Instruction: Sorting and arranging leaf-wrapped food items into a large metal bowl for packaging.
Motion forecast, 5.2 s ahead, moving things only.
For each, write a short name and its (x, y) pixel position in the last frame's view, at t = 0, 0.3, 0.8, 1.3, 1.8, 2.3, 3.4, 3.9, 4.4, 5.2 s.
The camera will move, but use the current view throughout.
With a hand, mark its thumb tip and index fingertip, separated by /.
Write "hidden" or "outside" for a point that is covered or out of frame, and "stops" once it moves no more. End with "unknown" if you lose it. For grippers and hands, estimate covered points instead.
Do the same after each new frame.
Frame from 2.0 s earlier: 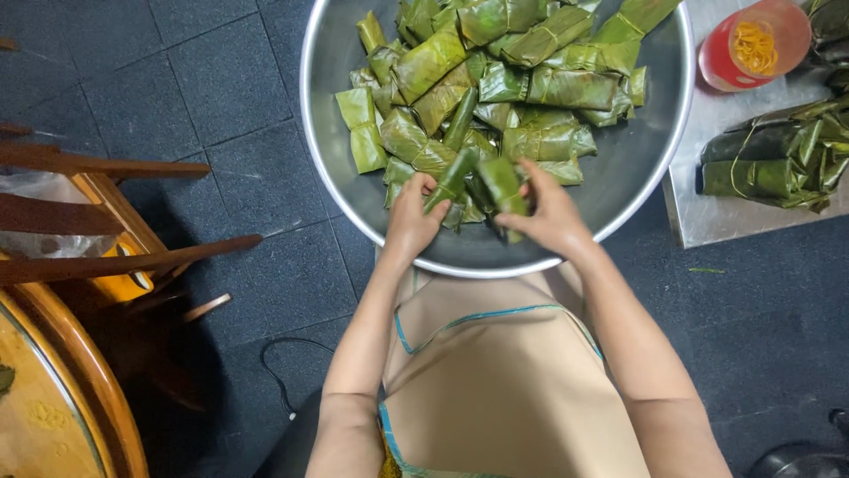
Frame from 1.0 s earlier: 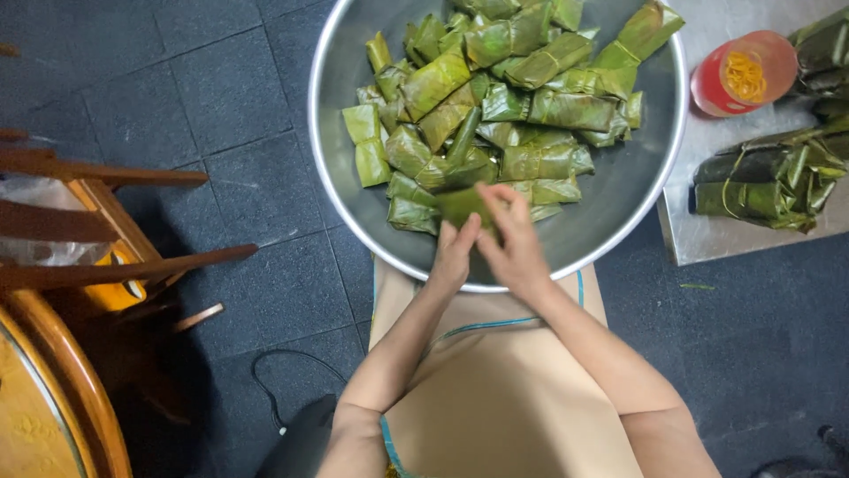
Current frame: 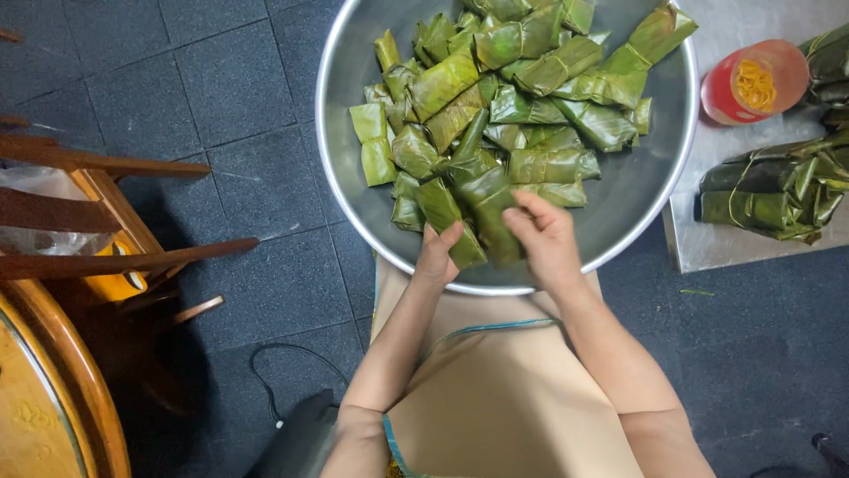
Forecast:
bundle of leaf-wrapped packets: (450, 222) (470, 234) (484, 234) (451, 232) (451, 241) (485, 228) (391, 272) (435, 260) (457, 261) (500, 224)
dark olive leaf packet: (492, 216) (480, 230) hidden hidden hidden hidden hidden hidden hidden hidden
yellow rubber band: hidden hidden hidden hidden (725, 78) (595, 191) (616, 224) (531, 265) (460, 276) (500, 225)
left hand: (464, 222)/(459, 196) (479, 251)/(473, 206) (483, 243)/(468, 207) (436, 241)/(456, 207) (424, 248)/(460, 210) (452, 236)/(510, 180) (379, 290)/(442, 246) (436, 279)/(440, 225) (493, 274)/(485, 229) (493, 237)/(484, 226)
right hand: (507, 214)/(509, 189) (498, 220)/(496, 206) (496, 242)/(502, 215) (775, 73)/(771, 65) (717, 74)/(722, 69) (598, 175)/(604, 170) (631, 205)/(615, 218) (628, 268)/(615, 221) (468, 291)/(453, 205) (519, 248)/(519, 243)

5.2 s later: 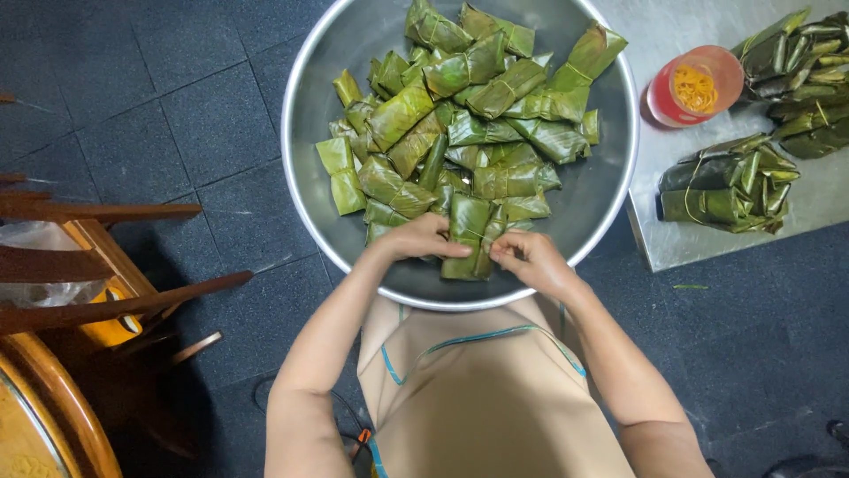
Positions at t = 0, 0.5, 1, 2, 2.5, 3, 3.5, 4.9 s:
bundle of leaf-wrapped packets: (472, 238) (475, 227) (484, 242) (488, 248) (485, 254) (487, 258) (487, 263) (473, 249)
olive green leaf packet: (505, 88) (516, 79) (506, 177) (511, 201) (506, 203) (502, 223) (507, 231) (486, 225)
left hand: (467, 252)/(460, 241) (449, 234)/(446, 207) (494, 210)/(484, 171) (470, 243)/(460, 237) (484, 253)/(463, 246) (485, 241)/(464, 243) (472, 233)/(463, 238) (483, 234)/(452, 217)
right hand: (492, 259)/(492, 255) (496, 113)/(482, 93) (534, 175)/(533, 154) (528, 191)/(529, 187) (523, 188)/(526, 190) (512, 213)/(516, 214) (521, 222)/(521, 220) (490, 221)/(497, 226)

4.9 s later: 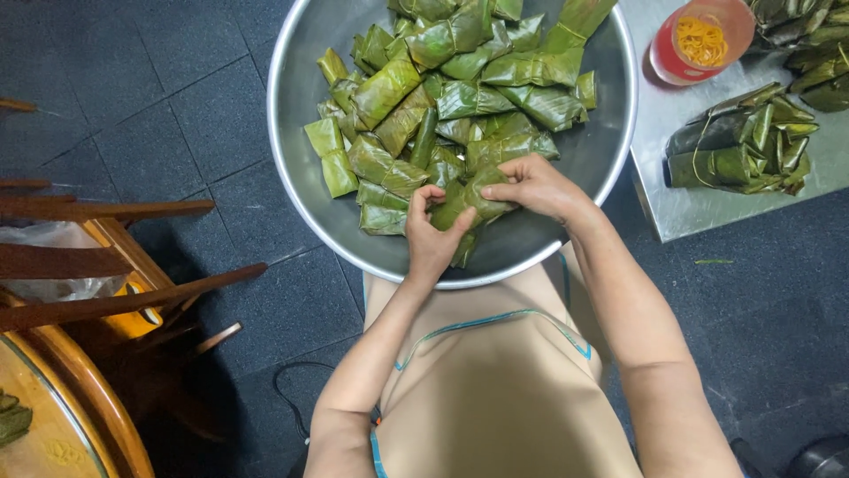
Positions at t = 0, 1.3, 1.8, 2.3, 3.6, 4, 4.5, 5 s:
bundle of leaf-wrapped packets: (464, 226) (471, 203) (481, 198) (477, 205) (467, 202) (480, 198) (477, 210) (472, 195)
long glossy leaf packet: (532, 69) (526, 73) (539, 67) (513, 159) (468, 183) hidden hidden hidden
dark green leaf packet: (545, 106) (545, 106) (545, 106) (545, 106) (545, 106) (520, 101) (487, 178) (556, 162)
left hand: (473, 209)/(441, 193) (487, 227)/(468, 200) (486, 186)/(463, 204) (463, 184)/(465, 191) (474, 200)/(475, 189) (460, 197)/(462, 176) (475, 183)/(455, 140) (479, 203)/(471, 206)
right hand: (480, 195)/(487, 199) (542, 92)/(556, 52) (565, 70)/(567, 66) (562, 141)/(551, 142) (481, 184)/(475, 148) (537, 133)/(539, 84) (536, 162)/(521, 155) (587, 175)/(581, 147)

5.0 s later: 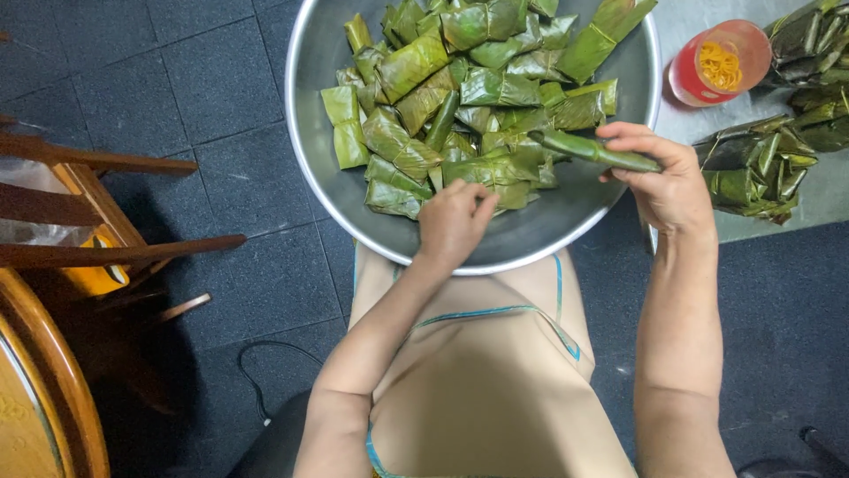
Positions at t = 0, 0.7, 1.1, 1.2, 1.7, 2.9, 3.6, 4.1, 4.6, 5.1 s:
bundle of leaf-wrapped packets: (488, 183) (495, 171) (483, 178) (484, 173) (482, 156) (472, 185) (454, 182) (474, 190) (487, 194) (490, 226)
dark green leaf packet: (597, 151) (566, 164) (566, 160) (568, 162) (546, 185) (472, 204) hidden hidden hidden hidden
left hand: (495, 192)/(485, 195) (480, 157)/(477, 154) (494, 220)/(489, 205) (494, 216)/(492, 198) (496, 204)/(486, 191) (472, 239)/(472, 209) (424, 147)/(428, 137) (430, 159)/(467, 155) (449, 171)/(472, 161) (461, 169)/(490, 164)
right hand: (607, 177)/(607, 148) (581, 179)/(599, 139) (584, 176)/(604, 147) (585, 176)/(605, 150) (563, 191)/(572, 171) (498, 207)/(497, 196) (459, 197)/(480, 145) (480, 188)/(484, 126) (445, 248)/(578, 169) (498, 286)/(532, 188)

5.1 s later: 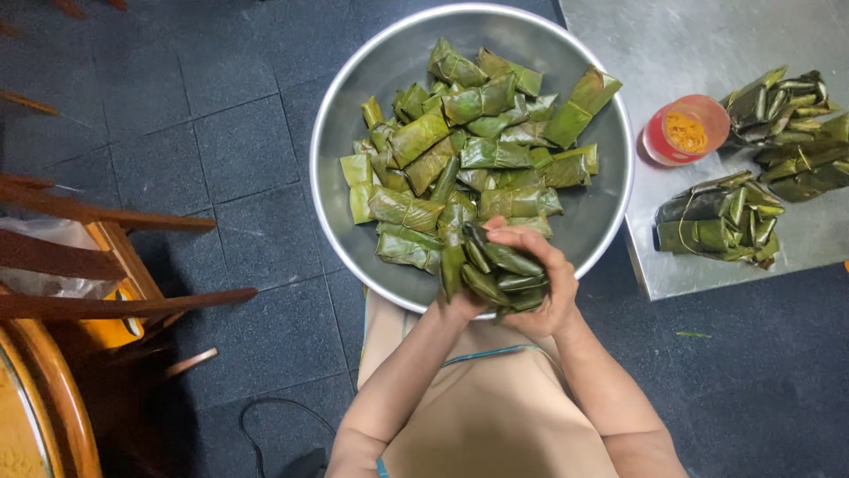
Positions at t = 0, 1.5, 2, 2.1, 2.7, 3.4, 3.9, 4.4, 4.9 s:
bundle of leaf-wrapped packets: (492, 270) (508, 282) (512, 297) (508, 297) (505, 296) (494, 304) (513, 248) (504, 252) (505, 251)
left hand: (464, 220)/(489, 215) (492, 255)/(491, 218) (479, 268)/(506, 232) (476, 267)/(504, 236) (470, 268)/(493, 242) (477, 271)/(502, 245) (462, 226)/(478, 224) (472, 252)/(451, 212) (509, 298)/(478, 228)
right hand: (500, 322)/(525, 233) (537, 272)/(514, 259) (529, 272)/(518, 264) (520, 281)/(511, 276) (535, 310)/(532, 242) (506, 315)/(494, 280) (485, 279)/(520, 216) (486, 278)/(522, 227) (476, 298)/(521, 208)

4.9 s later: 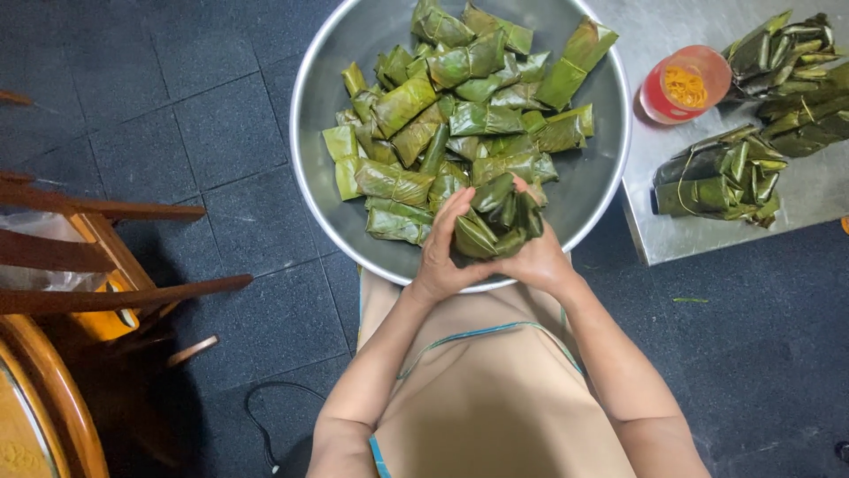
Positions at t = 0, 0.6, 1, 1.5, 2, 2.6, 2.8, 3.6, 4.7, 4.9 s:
bundle of leaf-wrapped packets: (497, 220) (490, 214) (464, 221) (440, 228) (462, 244) (460, 224) (475, 215) (476, 214) (484, 227) (488, 222)
shiny green leaf packet: (487, 119) (487, 119) (487, 119) (487, 119) (487, 119) (487, 119) (487, 119) (525, 121) (510, 204) (497, 208)
left hand: (503, 269)/(469, 197) (394, 206)/(425, 181) (411, 206)/(444, 193) (388, 198)/(407, 172) (411, 208)/(451, 185) (437, 233)/(421, 220) (458, 242)/(456, 225) (474, 233)/(464, 234) (482, 250)/(484, 230) (488, 248)/(490, 224)
right hand: (469, 271)/(514, 175) (461, 254)/(499, 177) (429, 299)/(414, 233) (480, 307)/(527, 178) (456, 292)/(464, 220) (515, 249)/(483, 223) (552, 247)/(502, 204) (529, 130)/(523, 115) (520, 193)/(519, 185) (496, 208)/(496, 200)

